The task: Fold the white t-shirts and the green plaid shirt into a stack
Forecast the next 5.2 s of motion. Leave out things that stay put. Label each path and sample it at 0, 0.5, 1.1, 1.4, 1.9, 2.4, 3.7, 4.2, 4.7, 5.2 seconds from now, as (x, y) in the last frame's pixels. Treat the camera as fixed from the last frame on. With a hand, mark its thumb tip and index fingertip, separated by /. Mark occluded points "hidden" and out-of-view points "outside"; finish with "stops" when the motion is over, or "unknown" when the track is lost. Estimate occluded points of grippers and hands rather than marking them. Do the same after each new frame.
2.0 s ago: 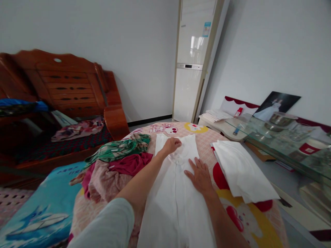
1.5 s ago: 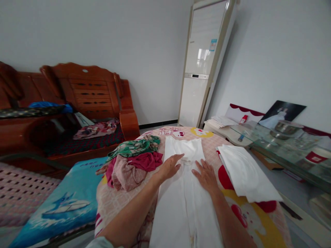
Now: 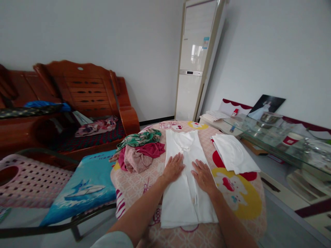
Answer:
white t-shirt: (187, 172) (187, 174) (187, 174) (187, 173) (187, 171) (186, 173) (186, 156) (186, 153) (185, 150) (184, 144)
left hand: (183, 165)/(183, 155) (185, 171)/(185, 158) (186, 168)/(184, 158) (185, 169)/(184, 159) (189, 197)/(191, 197) (189, 226)/(193, 213) (167, 162)/(172, 160) (166, 147)/(169, 146) (167, 139)/(170, 137) (172, 132)/(172, 125)
right hand: (193, 171)/(192, 163) (193, 171)/(192, 163) (193, 171)/(192, 163) (195, 173)/(192, 165) (204, 192)/(201, 196) (205, 225)/(200, 209) (201, 162)/(197, 160) (203, 146)/(205, 148) (199, 138)/(198, 139) (191, 132)/(193, 130)

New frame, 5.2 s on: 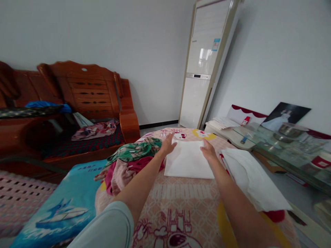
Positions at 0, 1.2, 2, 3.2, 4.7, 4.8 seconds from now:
white t-shirt: (188, 159) (188, 160) (188, 160) (189, 178) stops
left hand: (175, 143)/(175, 135) (170, 173)/(168, 160) (168, 172)/(169, 165) unknown
right hand: (198, 145)/(199, 142) (211, 174)/(212, 168) (211, 175)/(210, 170) (216, 194)/(217, 202) (194, 181)/(195, 170) (195, 180)/(197, 169)

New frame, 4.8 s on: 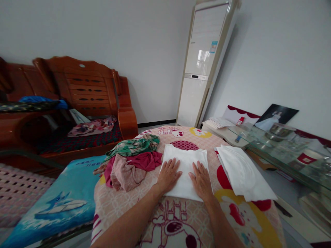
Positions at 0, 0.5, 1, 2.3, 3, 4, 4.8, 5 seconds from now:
white t-shirt: (185, 171) (185, 171) (184, 171) (185, 174) (185, 174) (187, 180) stops
left hand: (180, 172)/(179, 162) (177, 171)/(178, 162) (179, 166)/(180, 156) (169, 150)/(166, 141) (170, 150)/(170, 147) (161, 175)/(171, 171) (171, 170)/(173, 171) (182, 172)/(187, 167)
right hand: (190, 174)/(193, 164) (191, 170)/(194, 162) (189, 165)/(192, 157) (200, 156)/(204, 150) (200, 156)/(202, 153) (213, 184)/(206, 178) (209, 180)/(208, 183) (200, 173)/(194, 168)

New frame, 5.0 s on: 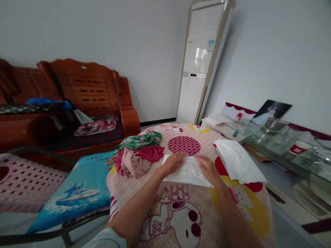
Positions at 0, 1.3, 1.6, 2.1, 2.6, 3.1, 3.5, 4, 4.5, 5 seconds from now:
left hand: (184, 162)/(188, 158) (187, 172)/(191, 163) (186, 169)/(191, 162) (186, 169)/(190, 161) (186, 170)/(191, 163) (187, 171)/(191, 163) (185, 166)/(187, 158) (182, 168)/(183, 158) (167, 158)/(168, 153) (166, 158)/(163, 160)
right hand: (200, 163)/(194, 159) (194, 165)/(192, 157) (193, 168)/(190, 160) (190, 169)/(190, 160) (189, 171)/(190, 160) (195, 166)/(196, 156) (194, 168)/(195, 160) (194, 169)/(194, 160) (194, 168)/(195, 160) (210, 164)/(208, 162)

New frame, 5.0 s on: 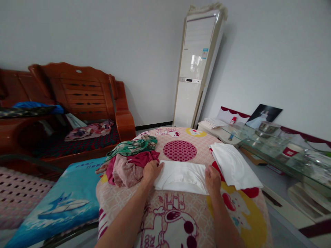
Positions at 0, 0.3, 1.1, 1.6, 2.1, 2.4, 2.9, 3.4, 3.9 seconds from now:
white t-shirt: (182, 176) (182, 177) (182, 177) (192, 169) (234, 154) (237, 159) (234, 162) stops
left hand: (162, 163)/(158, 166) (164, 167)/(158, 166) (163, 167)/(161, 168) (170, 161)/(169, 161) (216, 136)/(217, 134) (229, 145)/(229, 136) (183, 161)/(187, 154) (160, 154)/(162, 148) (140, 151)/(141, 150)
right hand: (206, 169)/(205, 167) (203, 171)/(205, 171) (203, 170)/(204, 172) (212, 169)/(213, 163) (246, 172)/(248, 169) (244, 173)/(248, 171) (228, 167)/(228, 163) (195, 170)/(193, 165) (197, 171)/(193, 166)

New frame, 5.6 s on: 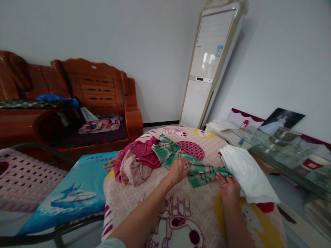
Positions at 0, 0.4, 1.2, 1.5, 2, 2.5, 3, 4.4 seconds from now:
left hand: (188, 170)/(192, 166) (175, 165)/(177, 165) (165, 156)/(168, 152) (166, 162)/(170, 161) (165, 160)/(169, 159) (166, 158)/(170, 156) (180, 165)/(183, 165) (163, 150)/(164, 149)
right hand: (225, 175)/(226, 174) (221, 173)/(222, 173) (223, 174)/(224, 175) (225, 173)/(225, 170) (182, 182)/(177, 177) (189, 176)/(184, 170) (198, 173)/(194, 168) (211, 169)/(208, 169)

